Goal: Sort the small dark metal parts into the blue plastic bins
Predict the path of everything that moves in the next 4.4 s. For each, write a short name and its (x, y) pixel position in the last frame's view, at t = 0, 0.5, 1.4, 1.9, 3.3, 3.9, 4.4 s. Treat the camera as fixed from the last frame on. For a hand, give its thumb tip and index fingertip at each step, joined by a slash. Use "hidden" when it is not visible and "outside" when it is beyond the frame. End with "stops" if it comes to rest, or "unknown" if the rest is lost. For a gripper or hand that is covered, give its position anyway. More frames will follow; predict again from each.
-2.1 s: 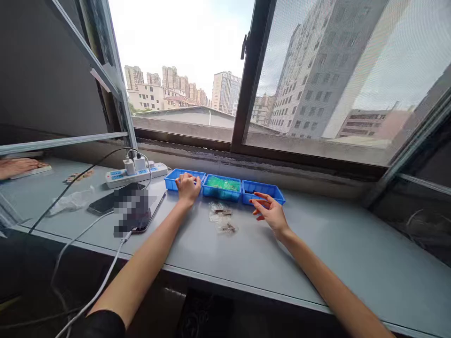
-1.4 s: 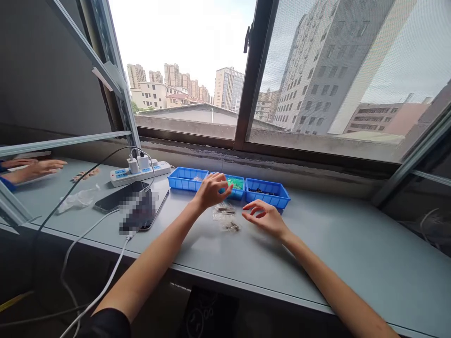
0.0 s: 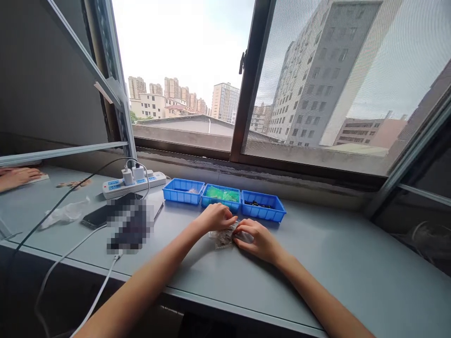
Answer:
small clear plastic bag: hidden (233, 229) (238, 227) (238, 218) (244, 210) (222, 180) (194, 178)
left hand: (236, 218)/(227, 228) (234, 226)/(228, 221) (237, 230)/(239, 225) (248, 218)/(244, 217) (248, 212)/(243, 213) (219, 185)/(219, 189) (191, 182)/(192, 182)
right hand: (236, 240)/(233, 239) (239, 233)/(233, 233) (243, 230)/(238, 224) (239, 223)/(238, 225) (246, 215)/(246, 207) (249, 215)/(248, 207) (246, 220)/(244, 214)

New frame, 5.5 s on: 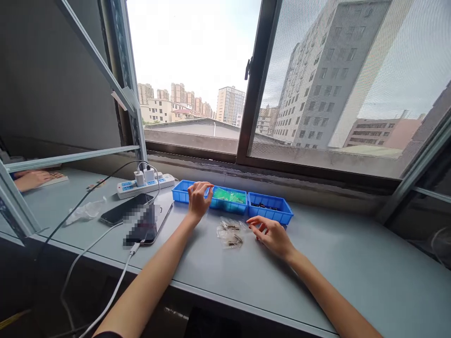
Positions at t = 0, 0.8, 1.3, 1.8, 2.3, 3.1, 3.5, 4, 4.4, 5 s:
left hand: (211, 189)/(215, 189) (248, 216)/(236, 216) (245, 219)/(236, 225) (239, 216)/(240, 219) (240, 220)/(236, 221) (242, 222)/(240, 223) (244, 230)/(244, 226) (247, 237)/(244, 228) (245, 234)/(246, 220) (240, 217)/(241, 218)

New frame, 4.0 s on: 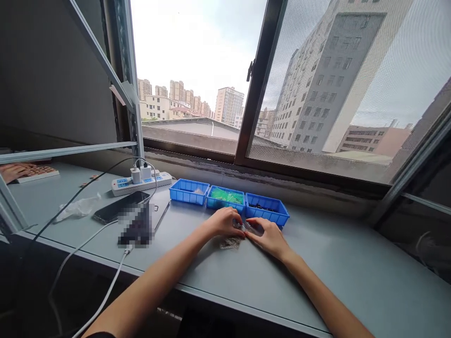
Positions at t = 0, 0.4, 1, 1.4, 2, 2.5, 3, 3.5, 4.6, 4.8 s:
small clear plastic bag: (242, 226) (244, 222) (243, 220) (248, 216) (247, 213) (248, 212) (245, 199) (202, 179) hidden hidden
left hand: (243, 236)/(241, 227) (242, 233)/(242, 219) (237, 217)/(238, 218) (240, 216)/(241, 214) (239, 209)/(240, 211) (243, 211)/(242, 210) (236, 199)/(236, 203) (198, 184)/(201, 186) (203, 189)/(201, 194) (203, 189)/(202, 192)
right hand: (246, 231)/(244, 223) (244, 231)/(244, 219) (251, 220)/(246, 222) (254, 215)/(249, 216) (253, 215)/(249, 216) (254, 214)/(250, 214) (257, 211)/(252, 213) (256, 216)/(251, 216) (252, 221)/(248, 222) (252, 221)/(247, 222)

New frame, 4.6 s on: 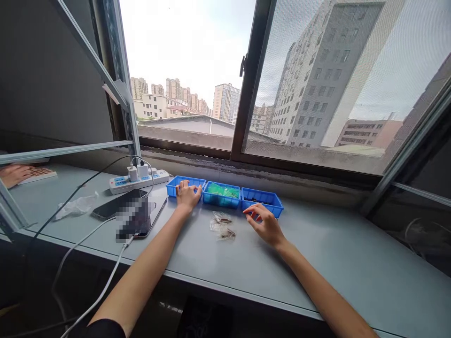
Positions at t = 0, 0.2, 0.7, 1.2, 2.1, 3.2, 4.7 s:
small clear plastic bag: hidden hidden hidden hidden hidden (232, 225) (246, 209)
left hand: (199, 186)/(198, 191) (199, 186)/(198, 189) (223, 189)/(223, 191) (230, 197)/(230, 201) (229, 212)/(227, 214) (241, 208)/(233, 220) (247, 208)/(243, 207)
right hand: (247, 215)/(243, 216) (247, 215)/(243, 216) (243, 218)/(241, 219) (241, 220)/(242, 224) (243, 217)/(245, 223) (233, 233)/(233, 232) (250, 206)/(252, 210)

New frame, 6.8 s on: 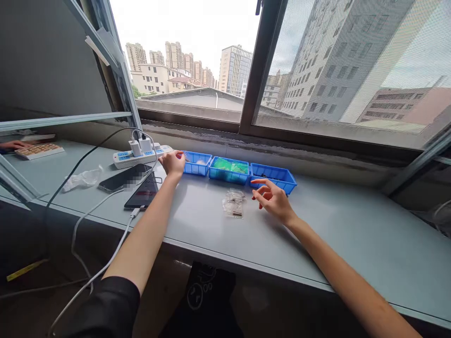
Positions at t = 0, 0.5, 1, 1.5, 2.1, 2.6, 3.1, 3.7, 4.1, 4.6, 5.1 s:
small clear plastic bag: hidden hidden hidden (236, 193) (247, 190) (246, 191) (253, 183) (252, 179) (250, 179) (230, 166) hidden
left hand: (182, 155)/(184, 154) (184, 154)/(185, 152) (231, 168)/(219, 177) (239, 200)/(232, 192) (244, 197)/(241, 193) (245, 197)/(242, 197) (245, 184)/(249, 177) (250, 185)/(245, 187) (246, 182)/(244, 183) (223, 161)/(222, 166) (172, 151)/(175, 155)
right hand: (252, 191)/(251, 185) (252, 194)/(249, 192) (245, 198)/(244, 193) (245, 204)/(239, 196) (250, 196)/(249, 188) (249, 192)/(247, 191) (261, 182)/(255, 187) (255, 182)/(252, 178) (253, 182)/(252, 177) (250, 184)/(248, 175) (249, 189)/(245, 183)

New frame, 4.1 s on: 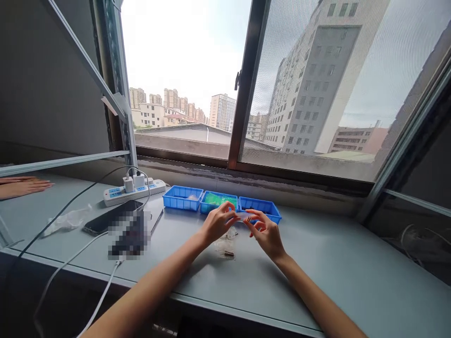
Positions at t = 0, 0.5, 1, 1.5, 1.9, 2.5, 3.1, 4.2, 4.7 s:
small clear plastic bag: (242, 216) (223, 203) hidden hidden hidden hidden hidden hidden hidden
small clear plastic bag: hidden hidden hidden hidden hidden hidden (228, 235) (239, 222) (237, 215)
left hand: (239, 218)/(237, 220) (217, 198)/(216, 202) (169, 189)/(171, 192) (176, 189)/(178, 189) (175, 191)/(176, 185) (209, 198)/(213, 199) (227, 218)/(223, 225) (239, 228)/(230, 228) (234, 214)/(233, 218)
right hand: (244, 220)/(244, 213) (242, 221)/(240, 211) (241, 226)/(238, 219) (241, 231)/(238, 225) (239, 235)/(234, 229) (233, 241)/(227, 231) (237, 240)/(233, 238) (244, 225)/(246, 227) (239, 230)/(241, 218)

